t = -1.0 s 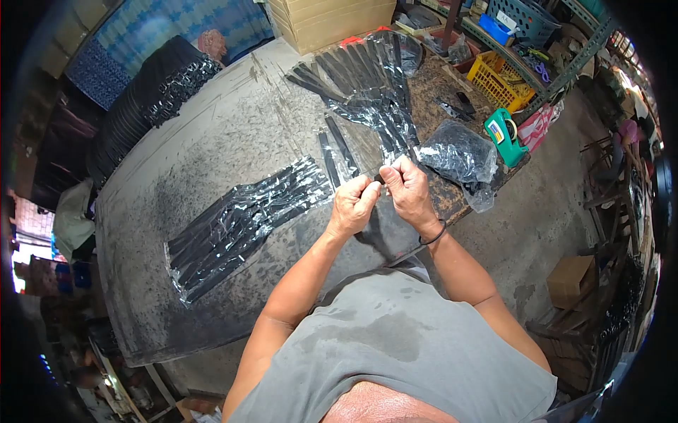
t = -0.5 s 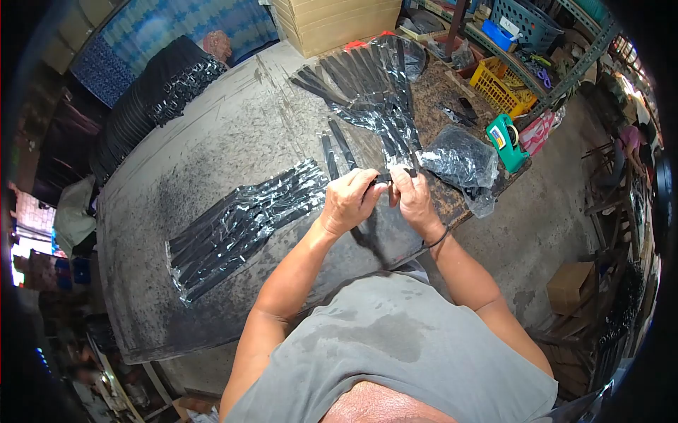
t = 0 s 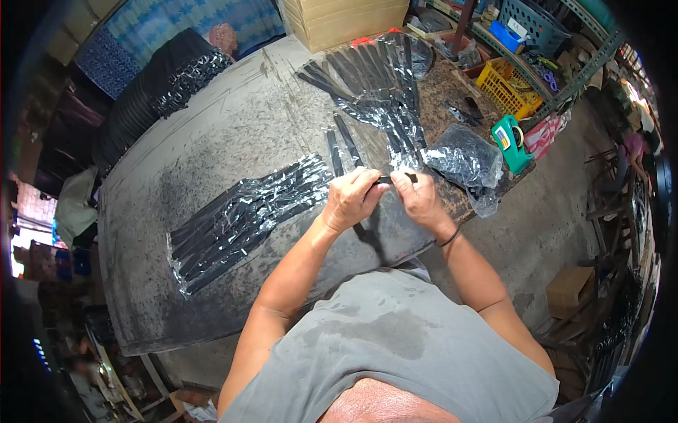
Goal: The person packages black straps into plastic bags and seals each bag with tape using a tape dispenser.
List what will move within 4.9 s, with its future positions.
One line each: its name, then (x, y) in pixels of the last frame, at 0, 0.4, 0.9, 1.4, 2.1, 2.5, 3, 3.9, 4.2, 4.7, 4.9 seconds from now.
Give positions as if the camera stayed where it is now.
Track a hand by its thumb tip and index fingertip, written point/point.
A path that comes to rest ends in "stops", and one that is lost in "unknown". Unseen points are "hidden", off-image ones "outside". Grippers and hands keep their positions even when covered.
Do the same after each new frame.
black forked strap: (382, 180) (385, 180) (390, 155) (417, 155) (459, 180) (457, 206) (413, 176) (379, 194) (257, 236) (262, 254) (320, 255)
clear plastic sleeve: (390, 179) (396, 169) (397, 148) (420, 142) (491, 29) (486, 27) (441, 24) (450, 37) (429, 136) (396, 201) (387, 207)
left hand: (382, 185)/(378, 174) (384, 189)/(377, 151) (396, 161)/(400, 163) (418, 176)/(429, 178) (448, 221)/(481, 183) (429, 272)/(473, 240) (405, 202)/(438, 181) (374, 197)/(393, 183) (230, 246)/(259, 218) (264, 265)/(260, 264) (318, 273)/(319, 271)
right hand: (397, 177)/(394, 183) (400, 163)/(404, 166) (396, 126)/(401, 130) (433, 126)/(435, 122) unknown

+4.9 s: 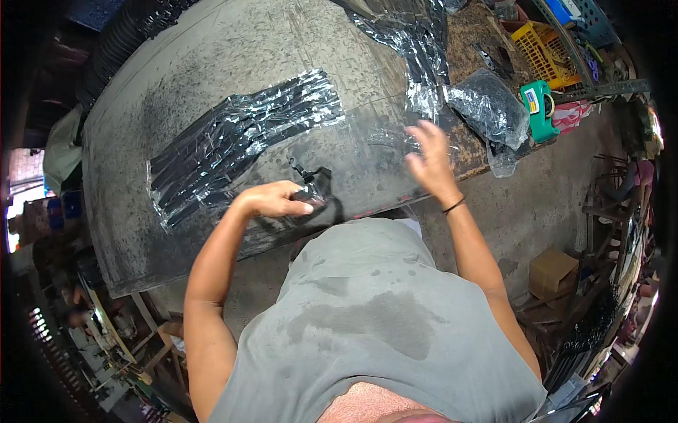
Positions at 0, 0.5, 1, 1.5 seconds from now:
black forked strap: (315, 190) (319, 207) (316, 199) (293, 201)
left hand: (309, 213)/(311, 208) (305, 223)/(318, 221) (271, 232)/(274, 224) (254, 205)/(251, 188)
right hand: (413, 156)/(410, 130) (353, 180)/(354, 169) (397, 156)/(400, 145) (374, 188)/(386, 178)

